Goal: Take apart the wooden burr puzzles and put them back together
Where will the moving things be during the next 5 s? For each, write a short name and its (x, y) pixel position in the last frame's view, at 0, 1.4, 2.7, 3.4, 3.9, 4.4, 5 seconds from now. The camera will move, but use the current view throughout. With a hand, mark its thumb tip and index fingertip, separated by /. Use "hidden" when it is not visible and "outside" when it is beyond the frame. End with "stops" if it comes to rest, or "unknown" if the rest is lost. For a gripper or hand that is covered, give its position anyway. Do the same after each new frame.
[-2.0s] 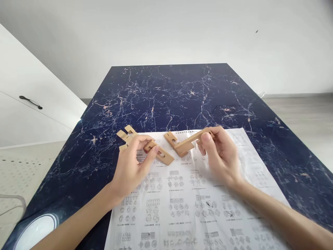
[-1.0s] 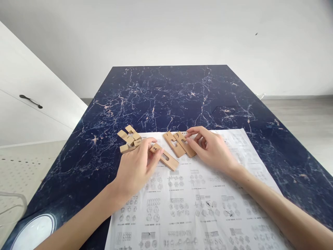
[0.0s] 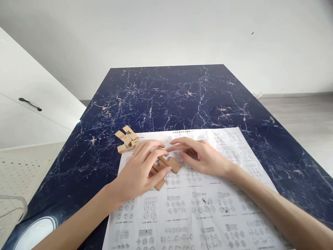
flat wooden slat marked 1: (162, 167) (115, 174) stops
flat wooden slat marked 2: (156, 178) (112, 187) stops
flat wooden slat marked 3: (170, 162) (126, 162) stops
notched wooden block marked 1: (123, 138) (123, 138) (125, 140) (124, 141) (125, 139) (125, 139) (148, 147)
notched wooden block marked 2: (125, 147) (125, 147) (127, 147) (126, 147) (126, 145) (126, 145) (149, 156)
notched wooden block marked 3: (130, 133) (130, 133) (130, 135) (132, 137) (132, 134) (132, 133) (155, 139)
left hand: (168, 167)/(169, 158) (101, 129)/(99, 130) (128, 149)/(119, 130) (130, 150)/(124, 129) (129, 148)/(124, 125) (129, 148)/(126, 129) (152, 162)/(147, 134)
right hand: (183, 154)/(171, 146) (184, 149)/(177, 146) (181, 150)/(175, 148) (180, 150)/(174, 147) (180, 148)/(174, 146) (179, 148)/(173, 146) (187, 133)/(183, 136)

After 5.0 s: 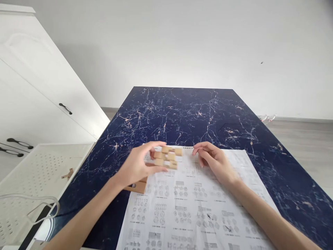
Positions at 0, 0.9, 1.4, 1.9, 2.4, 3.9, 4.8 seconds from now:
notched wooden block marked 1: (165, 156) (186, 165) (186, 166) (187, 167) (186, 165) (186, 166) (184, 161)
notched wooden block marked 2: (166, 164) (186, 173) (186, 173) (188, 173) (190, 168) stops
notched wooden block marked 3: (172, 151) (194, 163) (193, 163) (192, 162) (197, 152) (197, 148) (193, 163)
left hand: (168, 169)/(165, 146) (187, 179)/(192, 157) (188, 179)/(184, 157) (182, 168)/(180, 167) (178, 163)/(179, 159) (186, 172)/(182, 167) (178, 154)/(179, 150)
right hand: (199, 149)/(194, 151) (198, 151)/(193, 153) (200, 157)/(196, 157) (198, 168)/(195, 164) (204, 148)/(197, 156) (202, 154)/(194, 153) (195, 171)/(190, 163)

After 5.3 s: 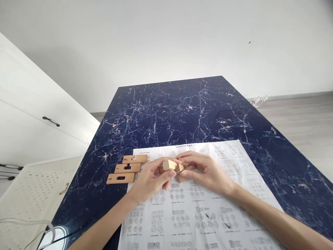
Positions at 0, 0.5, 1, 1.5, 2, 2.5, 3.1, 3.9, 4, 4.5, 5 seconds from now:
notched wooden block marked 1: (169, 166) (159, 153) (170, 153) (176, 160) (177, 163) (177, 168) (178, 177) (177, 170) (177, 170) (179, 170) (164, 155)
notched wooden block marked 3: (178, 167) (182, 151) (182, 155) (178, 161) (178, 163) (179, 167) (181, 169) (178, 170) (178, 170) (178, 170) (161, 152)
left hand: (176, 170)/(179, 169) (161, 150)/(171, 149) (176, 162)/(181, 156) (181, 173)/(176, 150) (184, 178)/(179, 154) (184, 183)/(179, 157) (184, 189)/(182, 160) (174, 169)/(179, 172) (175, 169)/(178, 172) (178, 174)/(180, 168) (174, 166)/(164, 148)
right hand: (181, 174)/(176, 166) (186, 153)/(185, 147) (187, 161)/(187, 155) (182, 167)/(183, 160) (182, 168)/(186, 163) (184, 171)/(187, 170) (185, 174)/(189, 172) (183, 174)/(189, 176) (183, 175)/(190, 178) (183, 174)/(188, 181) (182, 177)/(183, 162)

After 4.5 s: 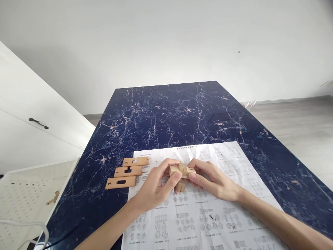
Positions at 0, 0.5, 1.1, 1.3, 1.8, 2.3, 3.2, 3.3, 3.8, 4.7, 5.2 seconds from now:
notched wooden block marked 1: (183, 172) (167, 157) (166, 157) (168, 159) (170, 159) (172, 161) (174, 164) (174, 164) (172, 163) (174, 164) (175, 165)
notched wooden block marked 2: (180, 186) (182, 174) (190, 165) (195, 161) (199, 149) (196, 157) (196, 162) (197, 165) (191, 162) (186, 176) (187, 166)
notched wooden block marked 3: (183, 171) (165, 153) (164, 152) (167, 154) (168, 155) (170, 156) (172, 159) (173, 158) (171, 157) (172, 158) (172, 159)
left hand: (183, 175)/(184, 169) (178, 167)/(167, 149) (179, 166)/(165, 146) (181, 169)/(168, 148) (181, 171)/(169, 149) (184, 173)/(172, 151) (186, 176)/(175, 154) (186, 176)/(175, 154) (184, 174)/(172, 152) (186, 176)/(174, 153) (186, 177)/(177, 155)
right hand: (188, 174)/(192, 182) (186, 178)/(186, 164) (187, 180)/(187, 155) (196, 174)/(191, 153) (205, 139)/(189, 140) (198, 152)/(192, 152) (198, 152)/(191, 156) (197, 154)/(188, 158) (191, 168)/(179, 150) (189, 190)/(187, 183) (187, 172)/(179, 155)

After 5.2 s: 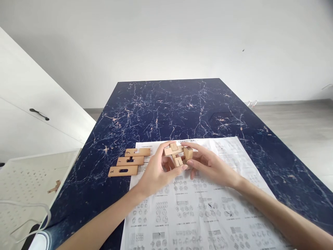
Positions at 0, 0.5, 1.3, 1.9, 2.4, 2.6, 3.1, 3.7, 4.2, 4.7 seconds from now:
notched wooden block marked 1: (176, 155) (178, 158) (180, 163) (180, 162) (181, 163) (182, 166) (183, 167) (186, 173) (186, 172) (208, 136)
notched wooden block marked 2: (188, 154) (186, 155) (188, 161) (189, 161) (189, 160) (187, 164) (185, 167) (187, 169) (188, 174) (207, 138)
notched wooden block marked 3: (173, 149) (175, 153) (179, 155) (178, 154) (179, 156) (181, 158) (182, 160) (185, 164) (181, 170) (210, 135)
left hand: (187, 165)/(178, 145) (190, 169)/(180, 147) (190, 173)/(180, 148) (190, 174)/(182, 147) (189, 174)/(182, 149) (192, 176)/(184, 151) (191, 175)/(185, 153) (198, 193)/(190, 159) (196, 187)/(190, 158) (187, 168)/(180, 148)
right hand: (187, 162)/(180, 147) (191, 156)/(180, 149) (190, 160)/(180, 149) (191, 159)/(182, 148) (191, 161)/(184, 150) (189, 165)/(183, 152) (187, 169)/(182, 155) (190, 169)/(190, 172) (189, 165)/(201, 183) (205, 138)/(200, 141)

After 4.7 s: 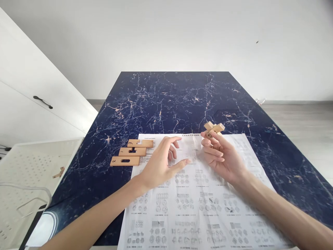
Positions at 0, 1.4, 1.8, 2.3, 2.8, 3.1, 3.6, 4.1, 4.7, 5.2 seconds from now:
flat wooden slat marked 1: (132, 151) (132, 151) (133, 154) (134, 158) (134, 164) (141, 162) (182, 166) (181, 172) (178, 172) (176, 171)
flat wooden slat marked 2: (125, 161) (125, 161) (129, 165) (131, 167) (136, 159) (142, 157) (172, 161) (170, 161) (167, 161) (167, 161)
flat wooden slat marked 3: (140, 144) (140, 144) (141, 146) (143, 150) (154, 144) (154, 144) (154, 144) (155, 144) (153, 146) (160, 148)
notched wooden block marked 1: (213, 130) (219, 127) stops
notched wooden block marked 2: (211, 132) (219, 127) stops
left hand: (189, 161)/(183, 141) (147, 163)/(143, 142) (145, 166)/(138, 144) (144, 163)/(133, 155) (145, 164)/(129, 164) (151, 164)/(139, 160) (184, 166)/(174, 153) (160, 148)/(150, 144) (159, 150)/(149, 144) (160, 150)/(159, 145)
right hand: (210, 132)/(205, 135) (197, 151)/(199, 155) (195, 154)/(196, 159) (196, 157)/(195, 159) (196, 158)/(195, 161) (195, 158)/(194, 160) (196, 157)/(194, 159) (183, 173)/(183, 164) (181, 178)/(183, 169) (183, 164)/(176, 155)

